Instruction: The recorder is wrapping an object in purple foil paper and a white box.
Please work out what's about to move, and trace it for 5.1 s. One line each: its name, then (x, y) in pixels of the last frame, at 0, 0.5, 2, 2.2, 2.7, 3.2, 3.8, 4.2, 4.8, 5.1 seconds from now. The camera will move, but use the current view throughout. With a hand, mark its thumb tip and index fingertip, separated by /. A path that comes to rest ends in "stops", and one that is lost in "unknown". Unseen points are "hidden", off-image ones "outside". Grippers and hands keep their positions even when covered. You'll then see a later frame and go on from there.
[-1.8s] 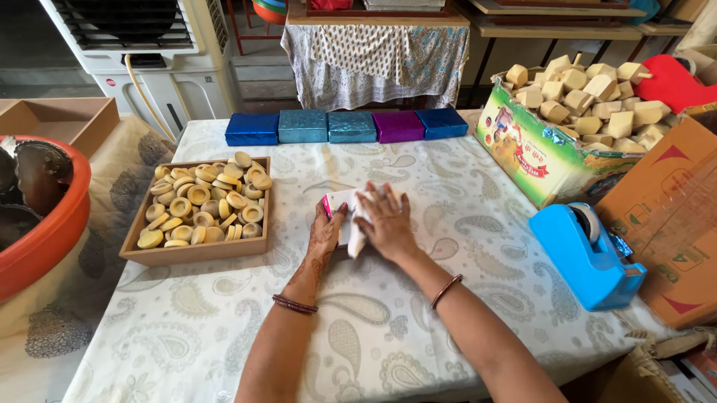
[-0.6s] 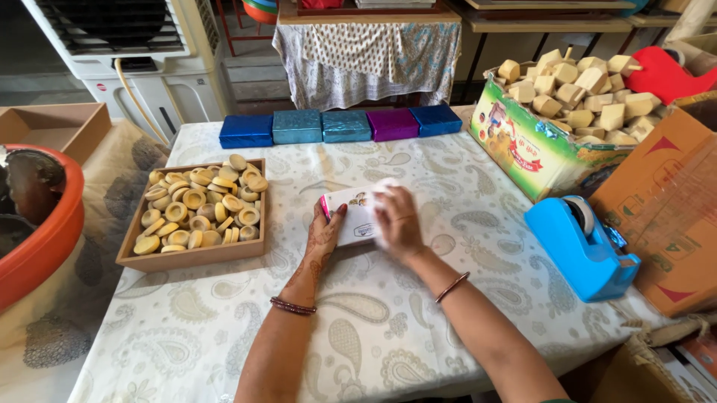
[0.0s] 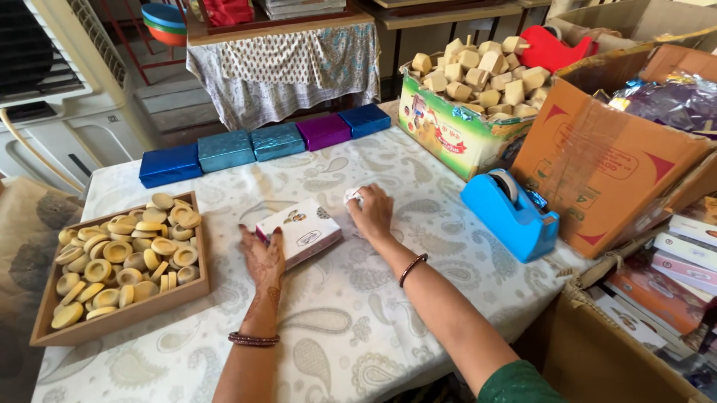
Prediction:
white printed box with pink edges: (300, 232) (302, 231) (304, 231) (304, 231) (304, 231) (313, 233) (323, 234) (330, 235) (321, 212) (340, 182)
white wiping cloth: (353, 198) (348, 197) (419, 197) stops
purple foil sheet: (667, 103) (667, 103) (667, 97) (679, 99) (595, 110) (316, 200) (285, 238) (292, 235) (295, 258) (302, 259)
left hand: (278, 230)/(238, 226) (284, 230)/(261, 219) (298, 242)/(274, 222) (301, 241)/(277, 220) (297, 241)/(274, 222) (283, 226)/(267, 198) (252, 235)/(236, 219) (249, 241)/(222, 224) (254, 241)/(252, 235) (264, 238)/(259, 231)
right hand: (349, 203)/(354, 198) (348, 202)/(347, 187) (690, 96)/(697, 96) (708, 76)/(716, 73) (509, 124)/(510, 123) (305, 301)/(300, 296) (317, 248)/(320, 210) (321, 261)/(328, 207) (331, 243)/(342, 203) (342, 213)/(367, 177)

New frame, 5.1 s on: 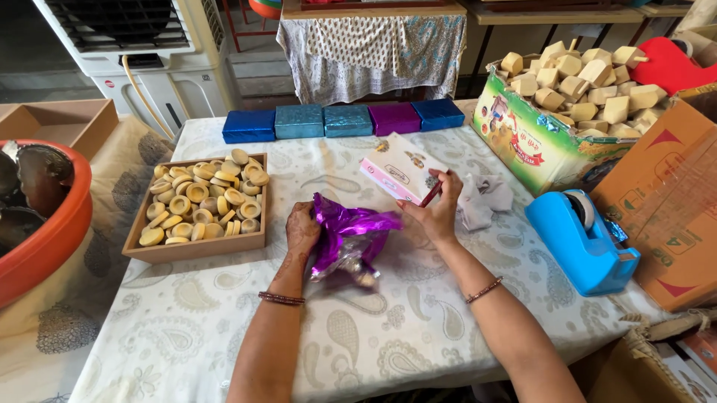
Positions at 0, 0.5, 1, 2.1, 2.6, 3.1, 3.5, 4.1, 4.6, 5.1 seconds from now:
white printed box with pink edges: (403, 170) (375, 244) (376, 215) (373, 217) (373, 221) (367, 221) (365, 222) (367, 223) (363, 224) (359, 223)
purple foil sheet: (350, 237) (358, 208) (373, 239) (373, 240) (371, 232) (365, 229) (364, 230) (362, 235) (363, 240) (357, 215)
left hand: (319, 210)/(315, 202) (331, 222)/(321, 205) (331, 227)/(326, 199) (372, 243)/(364, 221) (373, 237)/(360, 217) (344, 220)/(323, 203) (341, 220)/(328, 200) (338, 240)/(324, 204) (336, 240)/(318, 198) (315, 229)/(311, 206)
right hand: (399, 201)/(433, 171) (416, 251)/(386, 216) (394, 236)/(393, 198) (397, 202)/(415, 167) (415, 193)/(416, 188) (391, 204)/(404, 178) (392, 201)/(393, 194) (396, 211)/(395, 203) (389, 247)/(383, 205) (376, 267)/(376, 246)

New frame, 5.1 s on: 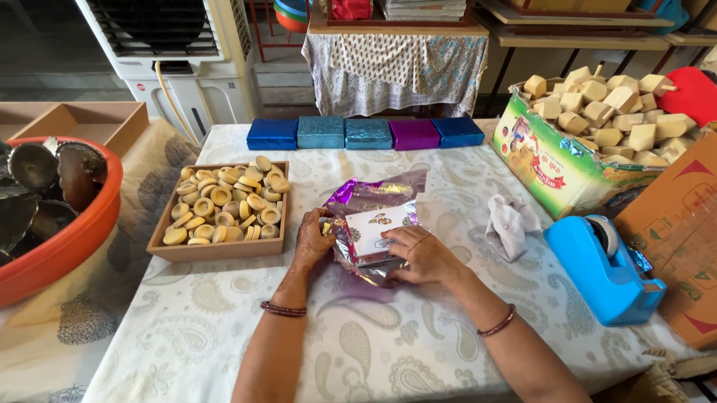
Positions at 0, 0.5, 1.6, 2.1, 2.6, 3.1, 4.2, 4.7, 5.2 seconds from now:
white printed box with pink edges: (376, 232) (373, 231) (378, 221) (378, 220) (377, 214) (376, 215) (382, 215) (378, 217) (374, 214)
left hand: (331, 235)/(328, 212) (330, 228)/(326, 213) (350, 241)/(345, 235) (356, 235)/(351, 232) (351, 224)/(346, 221) (350, 223)/(345, 212) (373, 231)/(368, 218) (372, 230)/(369, 217) (366, 227)/(364, 218)
right hand: (391, 276)/(392, 255) (381, 265)/(387, 256) (407, 242)/(415, 233) (407, 240)/(416, 236) (403, 229)/(418, 223) (400, 227)/(409, 225) (401, 219)/(404, 217) (393, 206)/(391, 173) (369, 198)/(364, 177)

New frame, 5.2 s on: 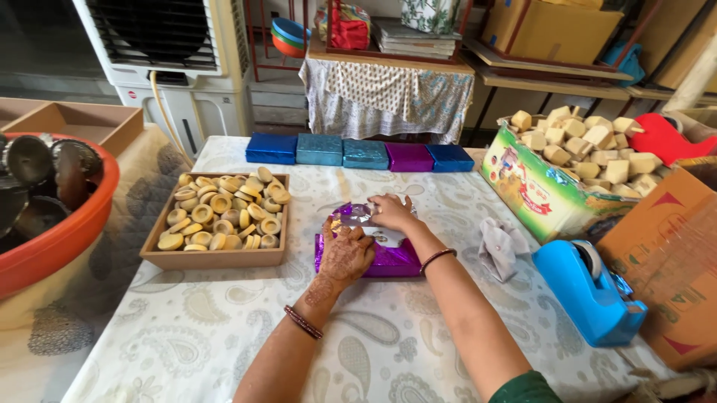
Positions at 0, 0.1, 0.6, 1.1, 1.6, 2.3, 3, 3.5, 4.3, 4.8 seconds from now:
left hand: (374, 249)/(371, 240) (374, 250)/(374, 237) (382, 262)/(370, 248) (390, 277)/(367, 245) (387, 273)/(370, 241) (388, 267)/(371, 243) (378, 265)/(369, 243) (358, 245)/(369, 214) (383, 279)/(378, 236) (376, 272)/(370, 242)
right hand: (372, 220)/(369, 200) (375, 214)/(372, 208) (387, 229)/(374, 203) (387, 221)/(379, 220) (389, 247)/(379, 239) (388, 249)/(386, 250) (389, 253)/(385, 250) (391, 254)/(384, 247) (390, 256)/(386, 252) (396, 249)/(385, 243)

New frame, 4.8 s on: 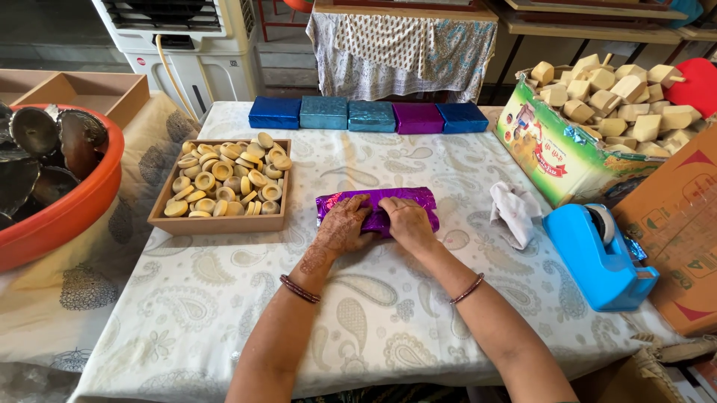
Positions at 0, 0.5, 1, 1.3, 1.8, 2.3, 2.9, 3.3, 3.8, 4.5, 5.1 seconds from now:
left hand: (375, 235)/(369, 205) (363, 213)/(367, 206) (363, 212)/(366, 204) stops
right hand: (395, 212)/(383, 206) (380, 213)/(376, 202) (377, 207)/(378, 202) (374, 209)/(375, 204) (379, 212)/(376, 199) (377, 206)/(378, 204) (381, 204)/(383, 204) (382, 198)/(386, 201) (380, 205)/(383, 203) (445, 206)/(446, 209) (388, 218)/(387, 206)

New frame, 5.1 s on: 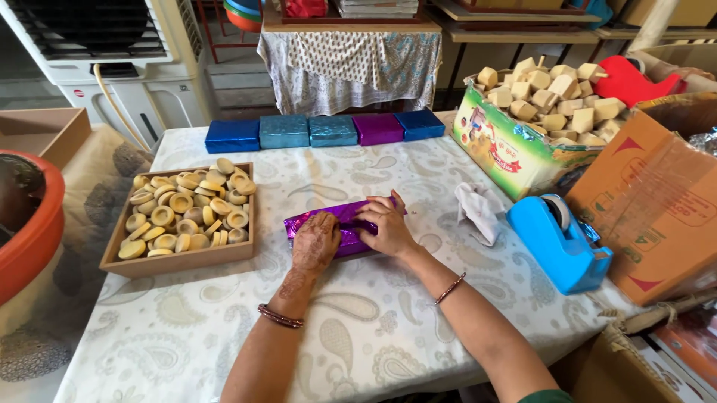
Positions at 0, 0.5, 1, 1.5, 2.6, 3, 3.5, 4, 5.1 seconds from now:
piece of clear tape: hidden hidden hidden hidden (583, 225) (594, 245) (591, 248) (591, 256) hidden
left hand: (338, 226)/(336, 223) (354, 249)/(345, 235) (355, 250)/(341, 237) (352, 252)/(346, 230) (358, 241)/(347, 226) (357, 240)/(348, 224) (357, 240)/(348, 222) (352, 240)/(341, 226) (356, 244)/(343, 214)
right hand: (359, 232)/(356, 221) (358, 226)/(358, 220) (364, 227)/(359, 229) (400, 219)/(380, 222) (591, 225)/(586, 230) (604, 242)/(595, 244) (601, 251)/(593, 253) (594, 264)/(590, 260) (362, 212)/(357, 200)

